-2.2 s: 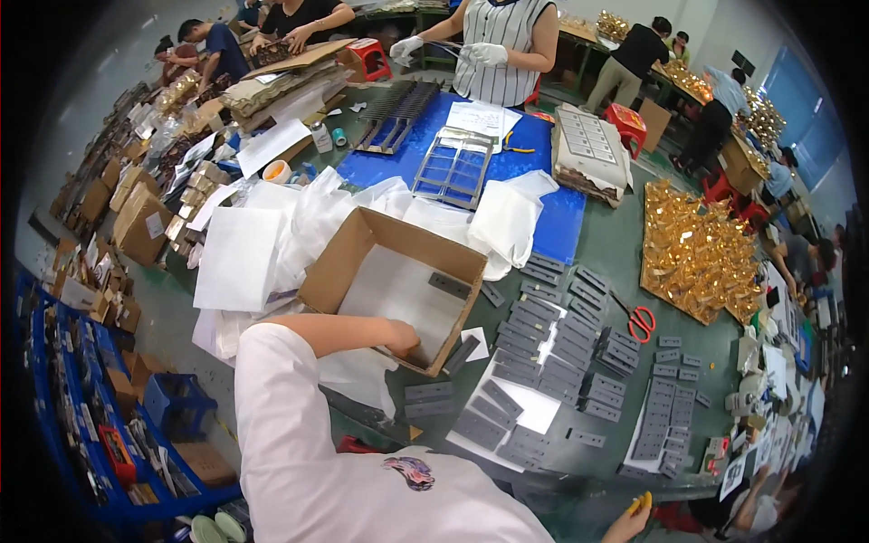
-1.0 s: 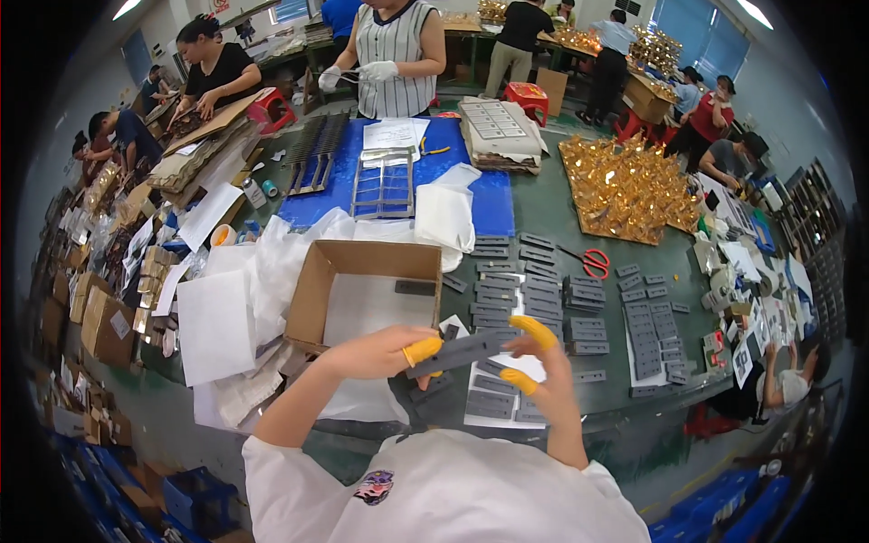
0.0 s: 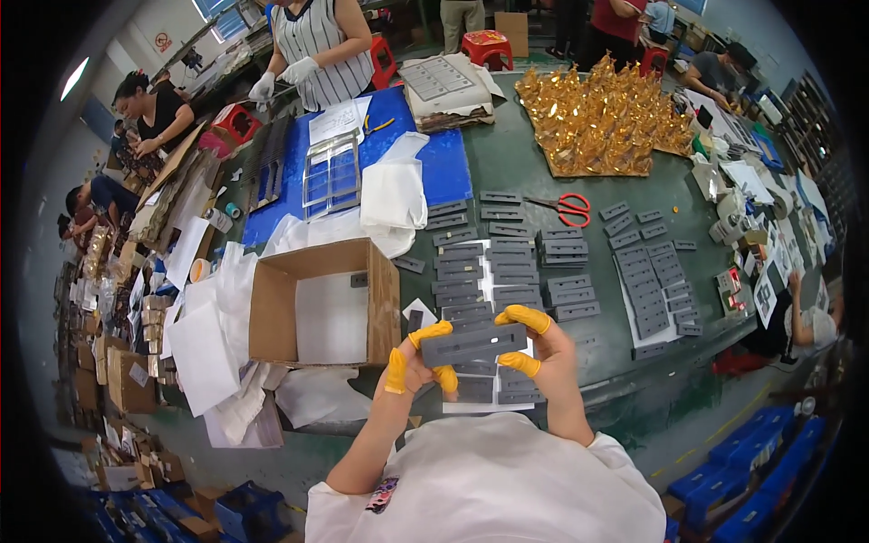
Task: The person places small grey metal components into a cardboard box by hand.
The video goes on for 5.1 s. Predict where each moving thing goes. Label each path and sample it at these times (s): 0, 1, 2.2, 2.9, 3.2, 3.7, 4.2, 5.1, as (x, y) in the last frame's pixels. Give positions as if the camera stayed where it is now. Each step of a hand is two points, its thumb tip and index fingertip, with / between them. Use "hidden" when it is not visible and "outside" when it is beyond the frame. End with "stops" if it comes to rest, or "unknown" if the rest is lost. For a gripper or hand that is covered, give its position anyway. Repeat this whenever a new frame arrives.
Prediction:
grey slotted metal plate: (474, 343) (497, 346) (580, 354) stops
grey slotted metal plate: (358, 280) (358, 280) (375, 278) (353, 284) (288, 293) (437, 364) (464, 366) (478, 361)
left hand: (390, 350)/(445, 328) (432, 338)/(477, 330) (368, 291)/(356, 274) (340, 296)/(337, 280) (281, 322)/(271, 298) (416, 379)/(414, 353) (440, 392)/(435, 349) (457, 390)/(445, 334)
right hand: (498, 361)/(508, 312) (521, 367)/(541, 321) (598, 364)/(614, 346) (609, 353)/(623, 341) (603, 345)/(619, 331) (472, 384)/(483, 334) (493, 379)/(503, 335) (507, 377)/(520, 332)

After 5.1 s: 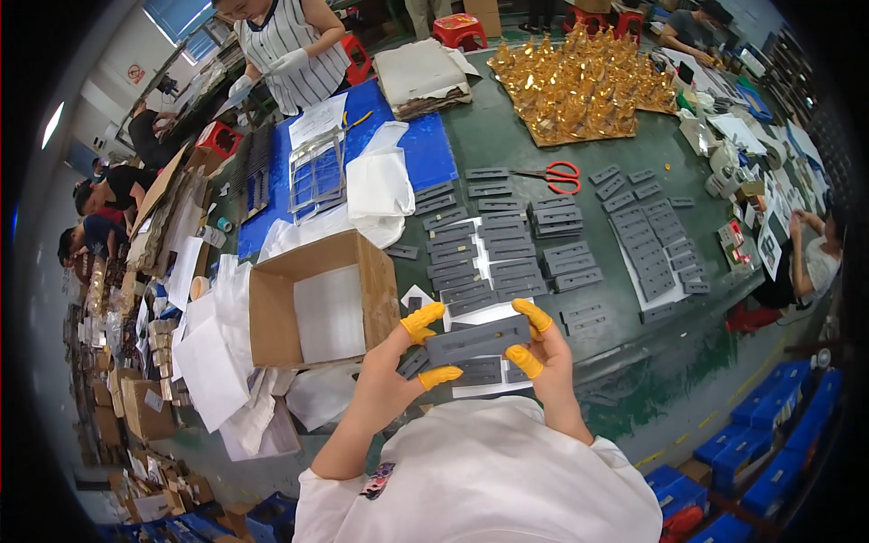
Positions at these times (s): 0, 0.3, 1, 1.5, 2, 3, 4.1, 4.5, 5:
grey slotted metal plate: (478, 341) (475, 341) (483, 341) (479, 336) (482, 329) (482, 333) (514, 331) (506, 325) (483, 297)
left hand: (457, 372)/(436, 315) (450, 368)/(438, 326) (455, 372)/(440, 323) (446, 364)/(433, 323) (448, 351)/(444, 318) (475, 358)/(468, 331) (479, 353)/(470, 328) (469, 344)/(460, 322) (454, 322)/(444, 301)
right hand: (508, 353)/(517, 305) (503, 361)/(521, 305) (507, 357)/(528, 303) (501, 353)/(527, 298) (505, 351)/(521, 303) (500, 333)/(508, 308) (512, 337)/(512, 318) (501, 330)/(501, 311) (488, 301)/(482, 281)

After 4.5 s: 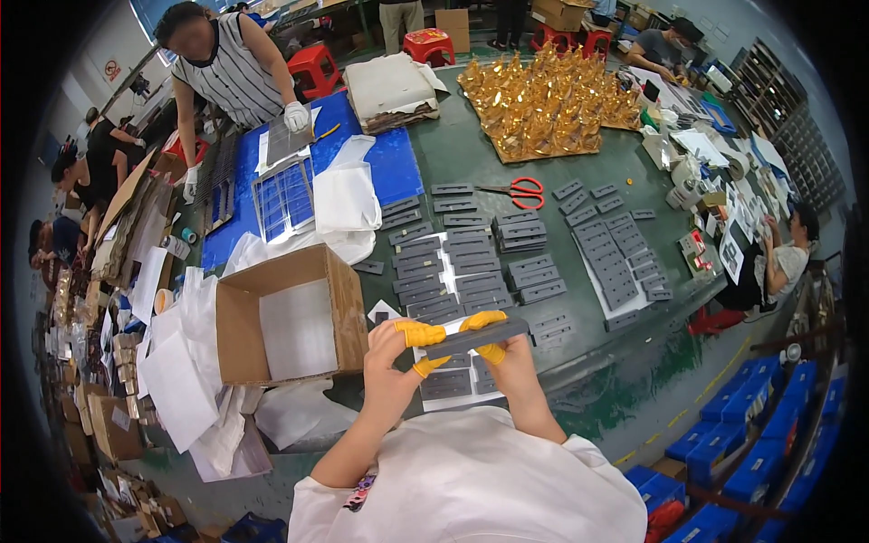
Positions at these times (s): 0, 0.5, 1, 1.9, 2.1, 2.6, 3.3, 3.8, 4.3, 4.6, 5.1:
grey slotted metal plate: (477, 338) (454, 312) (456, 315) (472, 320) (474, 318) (471, 315) (634, 315) (616, 329) (627, 327) stops
white liner sheet: (297, 330) (297, 330) (297, 330) (297, 330) (297, 330) (297, 330) (297, 330) (297, 330) (297, 330) (319, 330) (299, 326)
left hand: (443, 357)/(433, 336) (427, 336)/(416, 315) (427, 338)/(415, 317) (430, 340)/(424, 316) (434, 342)/(425, 318) (434, 339)/(423, 318) (310, 325)/(305, 304) (287, 334)/(271, 309) (365, 350)/(346, 315) (305, 324)/(272, 337) (274, 316)/(265, 308)
right hand: (472, 342)/(472, 324) (459, 315)/(452, 296) (458, 320)/(453, 296) (478, 320)/(470, 294) (480, 313)/(473, 299) (489, 310)/(473, 296) (633, 315)/(649, 311) (624, 325)/(634, 322) (640, 330)/(650, 331) (641, 324)/(652, 323) (624, 315)/(633, 308)

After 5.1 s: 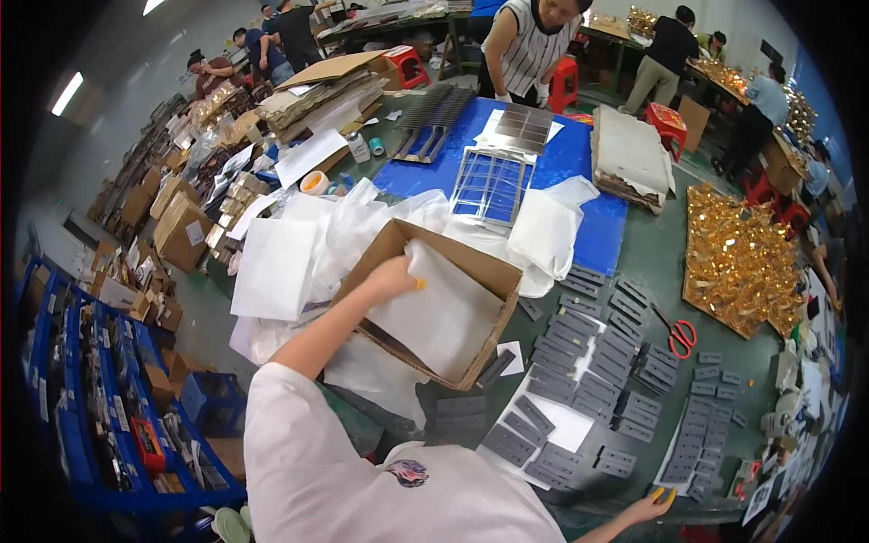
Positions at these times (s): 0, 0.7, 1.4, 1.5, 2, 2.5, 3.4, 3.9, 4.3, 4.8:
white liner sheet: (437, 312) (274, 267) stops
grey slotted metal plate: hidden hidden hidden hidden hidden hidden (409, 351) (403, 344) (497, 336) (563, 399)
left hand: (419, 284)/(413, 269) (253, 287)/(239, 300) (401, 338)/(402, 331) (402, 345)/(401, 335) (397, 335)/(382, 328) (415, 341)/(409, 341) (400, 323)/(392, 327) (388, 322)/(390, 317) (478, 318)/(479, 295) (530, 413)/(545, 354)
right hand: (664, 488)/(675, 488) (621, 375)/(633, 361) (450, 398)/(446, 387) (450, 397)/(443, 385) (440, 404)/(430, 390) (437, 399)/(425, 385) (431, 398)/(425, 388) (431, 397)/(425, 388) (516, 372)/(555, 335) (564, 429)/(609, 382)

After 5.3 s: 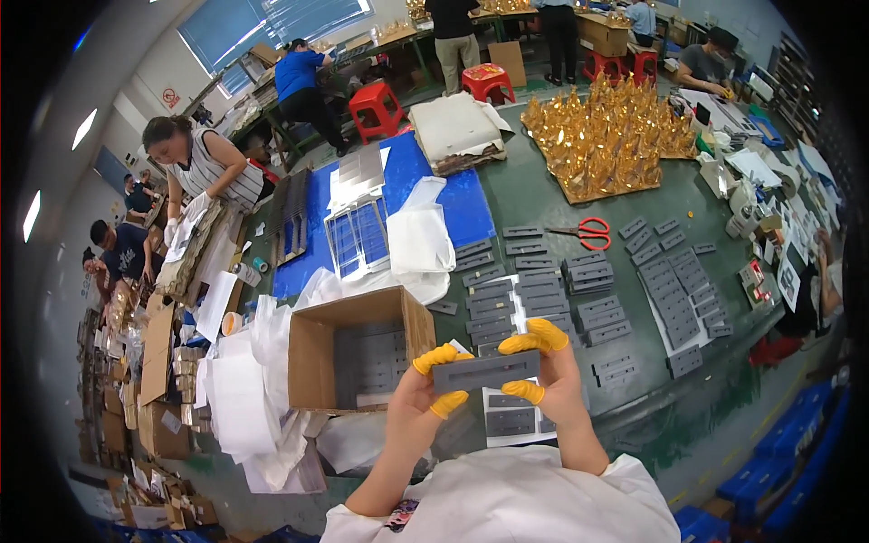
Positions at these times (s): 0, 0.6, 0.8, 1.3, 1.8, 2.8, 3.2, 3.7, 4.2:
grey slotted metal plate: (486, 371) (487, 368) (486, 365) (494, 368) (490, 367) (528, 384) (520, 377) (524, 353) (545, 341)
left hand: (465, 396)/(450, 351) (467, 394)/(453, 353) (467, 391)/(451, 350) (465, 387)/(452, 354) (455, 382)/(451, 360) (488, 395)/(481, 377) (494, 395)/(486, 373) (486, 367)/(483, 346) (509, 358)/(501, 327)
right hand: (503, 397)/(528, 324) (508, 387)/(538, 313) (510, 384)/(534, 314) (517, 376)/(527, 338) (509, 370)/(523, 345) (535, 391)/(532, 373) (529, 369)/(528, 362) (539, 361)/(534, 327) (556, 349)/(560, 314)

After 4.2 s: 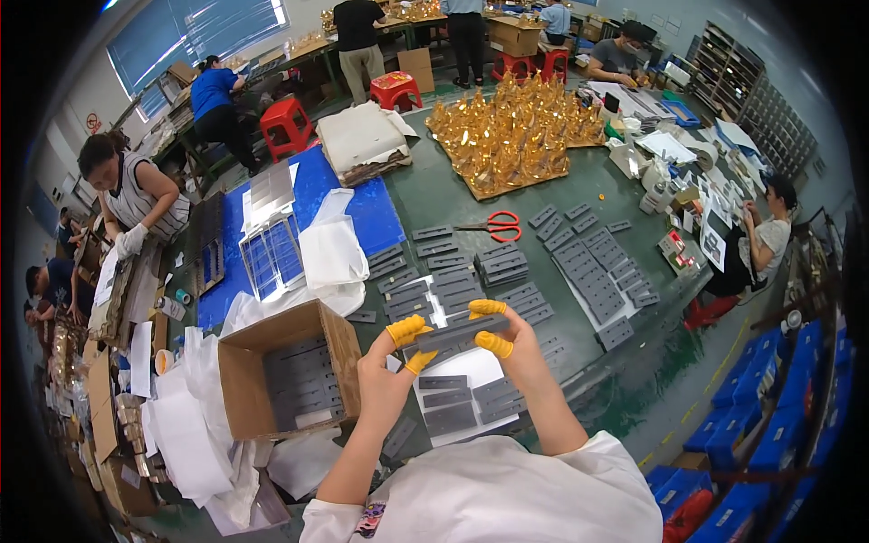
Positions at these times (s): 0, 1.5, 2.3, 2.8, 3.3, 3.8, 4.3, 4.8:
grey slotted metal plate: (462, 333) (548, 244) (533, 209) (540, 217) stops
grey slotted metal plate: hidden hidden hidden hidden (322, 413) (327, 413) (279, 382) (379, 373)
left hand: (431, 355)/(418, 326) (338, 354)/(318, 329) (299, 414)/(290, 395) (292, 402)/(283, 379) (310, 406)/(306, 416) (297, 405)/(299, 421) (269, 382)/(259, 379) (373, 377)/(344, 355)
right hand: (476, 339)/(476, 306) (559, 255)/(554, 238) (549, 213)/(540, 205) (556, 206)/(547, 203) (576, 247)/(570, 238) (580, 301)/(577, 288) (596, 315)/(595, 305) (448, 378)/(454, 323)

